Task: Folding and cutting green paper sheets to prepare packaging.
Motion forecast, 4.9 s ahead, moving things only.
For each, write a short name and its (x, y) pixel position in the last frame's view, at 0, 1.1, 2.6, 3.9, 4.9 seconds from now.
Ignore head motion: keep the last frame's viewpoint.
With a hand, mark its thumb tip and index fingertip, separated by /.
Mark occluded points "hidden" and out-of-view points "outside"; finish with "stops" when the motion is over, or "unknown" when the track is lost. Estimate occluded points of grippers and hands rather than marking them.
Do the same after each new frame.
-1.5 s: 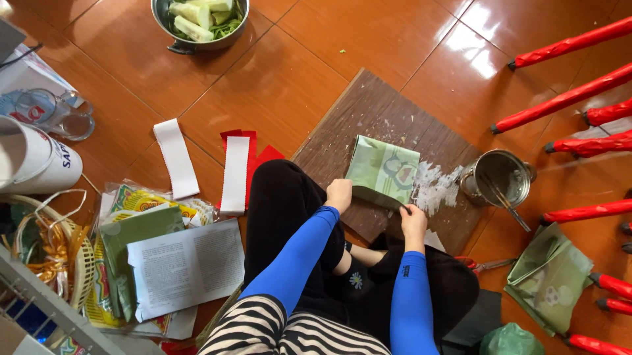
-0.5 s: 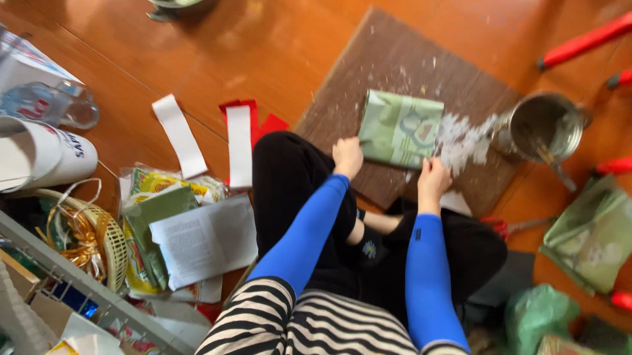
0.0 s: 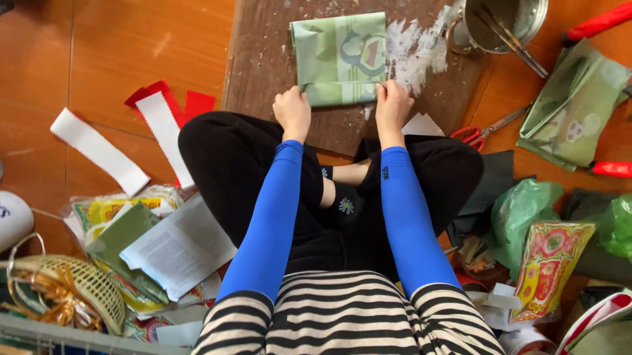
left hand: (304, 96)/(301, 98) (300, 87)/(296, 85) (335, 100)/(334, 77) (307, 104)/(312, 71) (311, 104)/(305, 104)
right hand: (374, 85)/(380, 87) (380, 81)/(383, 83) (376, 84)/(383, 88) (368, 121)/(367, 97) (373, 98)/(374, 95)

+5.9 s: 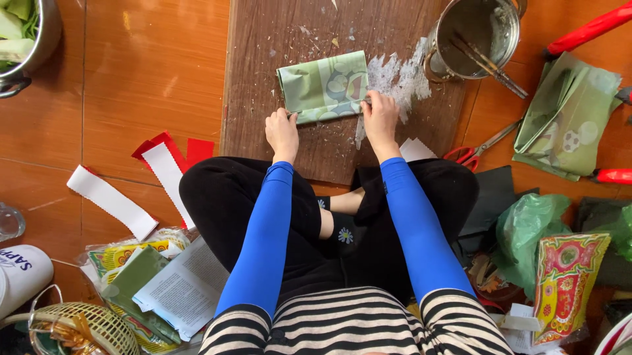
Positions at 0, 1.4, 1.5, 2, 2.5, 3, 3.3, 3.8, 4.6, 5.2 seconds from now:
folded green patterned paper: (324, 88) (317, 79) (320, 79) (318, 76) (317, 75) (324, 72) (331, 77) (337, 79) (333, 97) (334, 100)
left hand: (298, 115)/(289, 117) (323, 150)/(317, 119) (324, 149)/(317, 118) (327, 143)/(320, 113) (330, 141)/(320, 112) (323, 138)/(323, 115) (327, 143)/(327, 115) (309, 135)/(311, 119) (323, 142)/(323, 130) (308, 132)/(304, 129)
right hand: (360, 104)/(365, 95) (329, 102)/(329, 85) (329, 101)/(331, 88) (321, 88)/(326, 88) (320, 86)/(324, 86) (323, 126)/(319, 107) (353, 131)/(352, 106) (365, 126)/(367, 103) (354, 122)/(352, 117) (367, 117)/(370, 115)

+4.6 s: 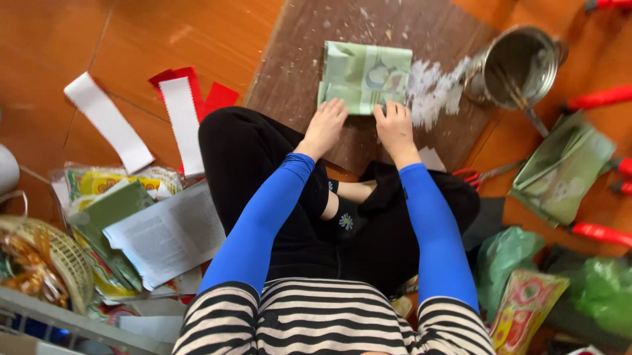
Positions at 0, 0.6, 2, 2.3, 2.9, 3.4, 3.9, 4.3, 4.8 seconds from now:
folded green patterned paper: (365, 78) (365, 81) (369, 78) (374, 74) (375, 73) (374, 80) (365, 117) (419, 136) (402, 167)
left hand: (341, 120)/(344, 108) (329, 106)/(326, 101) (354, 117)/(349, 90) (355, 120)/(350, 88) (342, 123)/(327, 97) (374, 130)/(366, 123) (361, 117)/(355, 114) (380, 137)/(386, 130) (377, 158)/(382, 152)
right hand: (378, 109)/(378, 103) (391, 108)/(395, 107) (369, 105)/(362, 92) (372, 113)/(367, 91) (392, 100)/(395, 87) (386, 113)/(385, 112) (346, 159)/(350, 153) (371, 136)/(372, 129) (431, 114)/(439, 125)

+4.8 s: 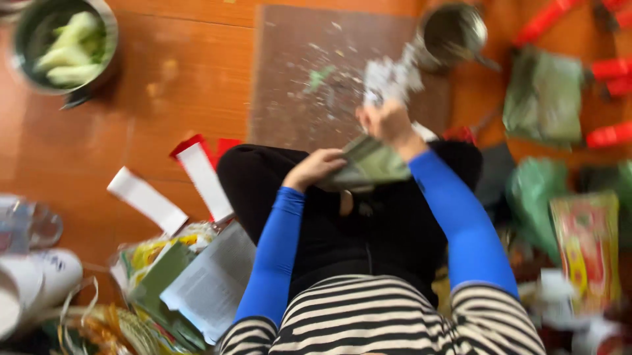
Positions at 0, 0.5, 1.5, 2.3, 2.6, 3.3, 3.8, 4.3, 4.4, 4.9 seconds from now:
folded green patterned paper: (367, 165) (289, 126) (293, 132) (302, 132) (321, 129) (350, 141) (350, 142) (337, 136) (336, 135) (371, 163)
red-handled scissors: (474, 130) (474, 130) (487, 133) (444, 122) (373, 131) (384, 140) stops
left hand: (342, 167)/(346, 161) (275, 141)/(273, 136) (289, 145)/(286, 138) (302, 144)/(298, 139) (316, 140)/(312, 133) (339, 154)/(335, 147) (338, 154)/(335, 149) (327, 147)/(323, 142) (327, 147)/(323, 141) (355, 168)/(356, 157)
right hand: (363, 112)/(374, 117) (423, 129)/(422, 131) (446, 148)/(466, 140) (426, 134)/(447, 116) (377, 145)/(382, 131) (363, 140)/(351, 144) (355, 149)/(352, 144) (373, 134)/(366, 133) (363, 143)/(365, 138) (363, 152)/(364, 150)

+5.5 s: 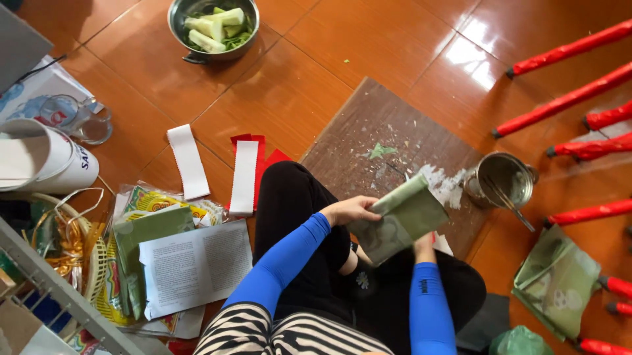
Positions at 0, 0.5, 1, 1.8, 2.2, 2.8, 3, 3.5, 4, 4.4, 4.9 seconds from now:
folded green patterned paper: (398, 220) (344, 162) (344, 157) (352, 159) (359, 167) (361, 169) (360, 167) (361, 178) stops
red-handled scissors: (414, 218) (411, 218) (424, 216) (356, 234) (355, 214) (353, 214) (353, 209) (356, 201) (359, 187) (361, 180) (361, 180)
left hand: (383, 218)/(387, 210) (351, 170)/(347, 164) (351, 167)/(346, 160) (338, 159)/(339, 166) (345, 165)/(344, 175) (351, 168)/(345, 176) (350, 169)/(346, 176) (351, 178)/(347, 184) stops
right hand: (414, 218)/(419, 218) (409, 230)/(418, 221) (422, 210)/(423, 208) (357, 241)/(350, 245) (350, 221)/(343, 224) (346, 218)/(343, 227) (348, 211)/(342, 218) (352, 204)/(342, 215) (355, 190)/(347, 201) (354, 183)/(349, 197) (352, 179)/(352, 194)

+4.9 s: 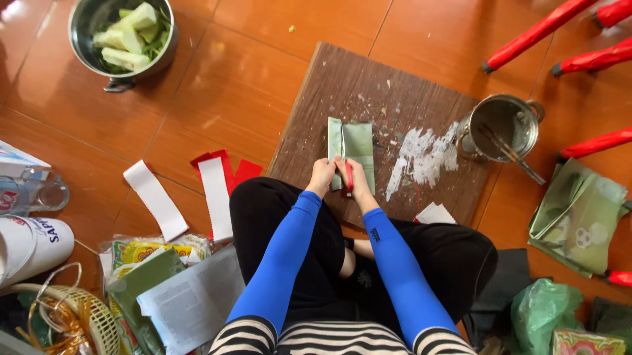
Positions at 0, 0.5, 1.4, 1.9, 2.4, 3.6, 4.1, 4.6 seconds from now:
folded green patterned paper: (350, 151) (328, 170) (344, 179) (341, 184) (334, 182) (338, 180) (335, 178) (318, 161)
red-handled scissors: (344, 156) (386, 178) (392, 190) (388, 192) (385, 196) (385, 196) (388, 196) (387, 190)
left hand: (337, 156)/(337, 163) (348, 173)/(339, 165) (370, 195)/(365, 189) (357, 179)/(358, 174) (367, 195)/(356, 186) (372, 196)/(359, 187) (374, 193)/(358, 181) (356, 171)/(342, 165)
right hand: (334, 157)/(340, 171) (362, 188)/(372, 179) (368, 203)/(378, 194) (363, 208)/(373, 198) (361, 208)/(372, 200) (362, 209)/(372, 198) (365, 206)/(375, 199) (371, 197)/(376, 192)

